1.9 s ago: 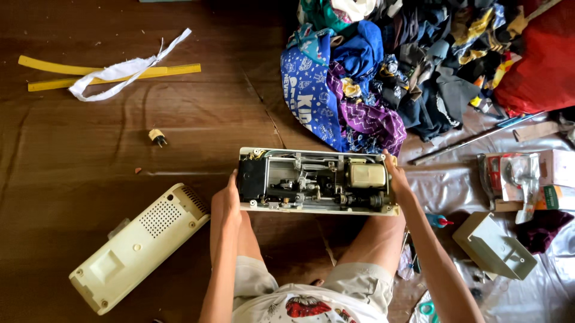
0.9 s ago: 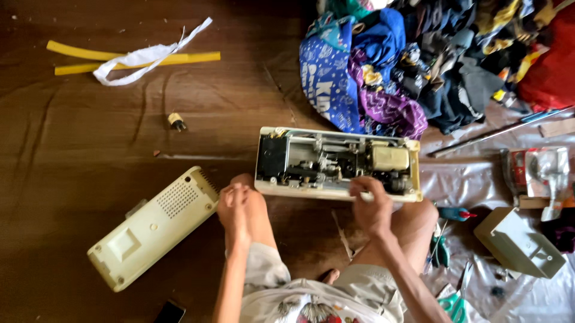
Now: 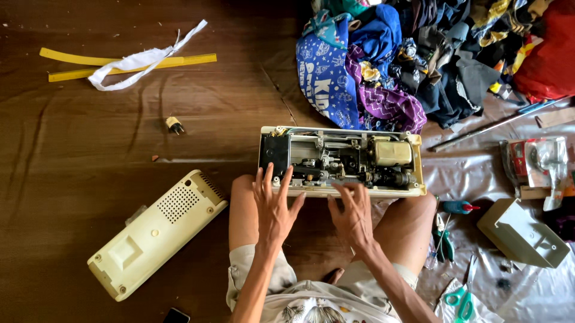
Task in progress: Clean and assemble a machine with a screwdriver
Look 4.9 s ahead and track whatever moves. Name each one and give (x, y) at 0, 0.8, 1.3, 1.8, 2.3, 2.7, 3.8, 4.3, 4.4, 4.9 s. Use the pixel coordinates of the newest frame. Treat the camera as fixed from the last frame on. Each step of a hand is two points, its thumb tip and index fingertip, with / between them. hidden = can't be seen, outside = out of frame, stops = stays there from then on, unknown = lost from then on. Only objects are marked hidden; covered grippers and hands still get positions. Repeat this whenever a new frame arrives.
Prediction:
right hand: (329, 199)/(332, 187) (330, 193)/(331, 184) (337, 141)/(340, 129) (394, 136)/(399, 126) (354, 195)/(353, 193) (346, 148)/(349, 147) (417, 109)/(425, 103) (404, 185)/(405, 180) (401, 186)/(400, 180) (373, 217)/(369, 221)

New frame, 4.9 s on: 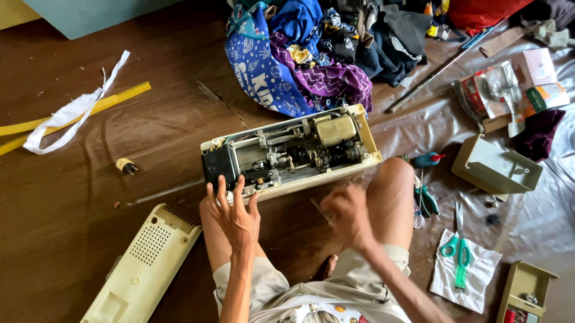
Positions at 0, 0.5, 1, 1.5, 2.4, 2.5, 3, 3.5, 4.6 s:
white cleaning cloth: (465, 270) (465, 270) (465, 270) (465, 270) (465, 270) (465, 270) (483, 273) (467, 287) (473, 220)
green lighter: (460, 277) (460, 277) (460, 277) (460, 277) (460, 277) (460, 277) (444, 276) (429, 274) (430, 279)
left hand: (256, 193)/(243, 178) (256, 195)/(243, 178) (257, 196)/(243, 178) (257, 196)/(242, 179) (417, 192)/(426, 171) (431, 204)/(443, 184) (458, 266)/(466, 251) (443, 278)/(445, 263) (481, 229)/(472, 200)
right hand: (329, 202)/(326, 207) (330, 188)/(332, 177) (335, 170)/(326, 165) (335, 172)/(336, 180) (432, 218)/(434, 214) (444, 236)/(454, 233) (456, 270)/(455, 272) (498, 300)/(482, 294) (468, 232)/(467, 223)

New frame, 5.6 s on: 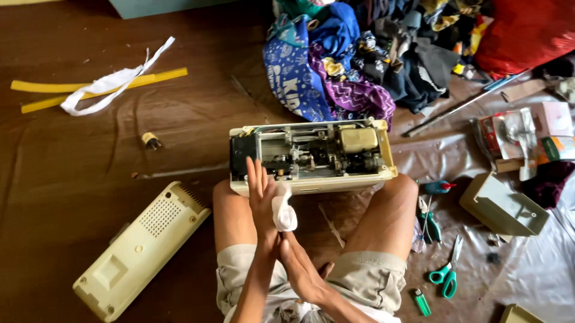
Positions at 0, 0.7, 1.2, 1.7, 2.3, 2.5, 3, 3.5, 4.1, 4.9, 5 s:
cream plastic vented cover: (141, 250) (141, 250) (141, 250) (141, 250) (138, 252) (140, 250) (124, 248) (120, 188) (305, 132) (312, 142) (311, 142)
white cleaning cloth: (283, 208) (289, 207) (255, 213) (204, 247) (185, 269) stops
left hand: (275, 185)/(260, 164) (279, 207)/(277, 186) (227, 198)/(233, 179) (187, 237)/(193, 223) (118, 304)/(125, 308) (77, 306)/(75, 320) (62, 311)/(67, 319) outside/(10, 260) (209, 137)/(186, 144) (234, 142)/(220, 147) (232, 149)/(225, 153)
right hand: (288, 235)/(273, 232) (272, 246)/(274, 240) (325, 196)/(286, 190) (207, 259)/(196, 245) (171, 208)/(180, 201) (170, 204)/(192, 190) (133, 206)/(166, 190) (175, 138)/(203, 128) (404, 118)/(400, 122) (395, 132)/(392, 139) (392, 132)/(390, 139)

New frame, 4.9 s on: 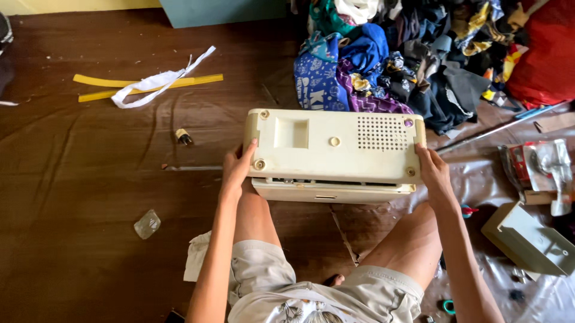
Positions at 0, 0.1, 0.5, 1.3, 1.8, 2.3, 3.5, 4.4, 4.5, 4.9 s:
long screwdriver with clear green handle: hidden hidden hidden hidden hidden hidden (439, 257) (491, 197) (504, 180) (483, 120)
left hand: (263, 136)/(249, 141) (260, 142)/(252, 148) (263, 148)/(257, 152) (265, 146)/(256, 150) (265, 149)/(255, 153) (260, 149)/(245, 143) (488, 243)/(500, 228) (465, 229)/(474, 220) (465, 216)/(476, 206) (422, 168)/(426, 159)
right hand: (417, 143)/(414, 150) (415, 143)/(412, 150) (413, 146)/(411, 152) (410, 150)/(411, 154) (410, 156)/(411, 159) (407, 155)/(423, 146) (441, 257)/(443, 251) (472, 240)/(468, 231) (478, 227)/(474, 217) (445, 152)/(448, 147)

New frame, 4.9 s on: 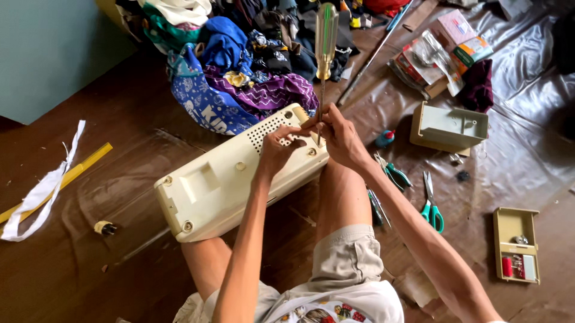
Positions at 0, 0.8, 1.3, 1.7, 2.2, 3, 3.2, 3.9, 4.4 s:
long screwdriver with clear green handle: (323, 79) (331, 89) (337, 94) (341, 91) (311, 124) (334, 108) (329, 116) (317, 110) (324, 108)
left hand: (311, 144)/(309, 133) (310, 151)/(309, 146) (310, 150)/(311, 146) (311, 151)/(311, 146) (312, 154)/(309, 155) (314, 153)/(315, 151) stops
right hand: (313, 123)/(312, 118) (311, 131)/(311, 127) (313, 132)/(314, 130) (312, 133)/(314, 131) (301, 148)/(312, 134) (309, 136)/(309, 131) (307, 142)/(310, 136) (305, 141)/(311, 134) (307, 141)/(315, 133)

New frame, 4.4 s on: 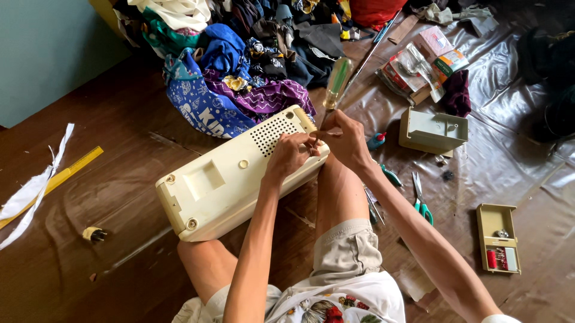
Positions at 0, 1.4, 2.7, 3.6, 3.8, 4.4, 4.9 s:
long screwdriver with clear green handle: (329, 104) (311, 113) (202, 160) (108, 247) (108, 245) (89, 266) (106, 261)
left hand: (320, 149)/(318, 147) (312, 147)/(313, 150) (242, 178)/(239, 171) (192, 223)/(190, 220) (190, 224)/(188, 221) (180, 229)/(185, 224) (182, 228)/(183, 220)
right hand: (313, 135)/(320, 128) (326, 93)/(306, 77) (201, 123)/(194, 99) (97, 221)/(59, 207) (98, 219)/(62, 207) (88, 234)/(48, 243) (105, 245)/(97, 232)

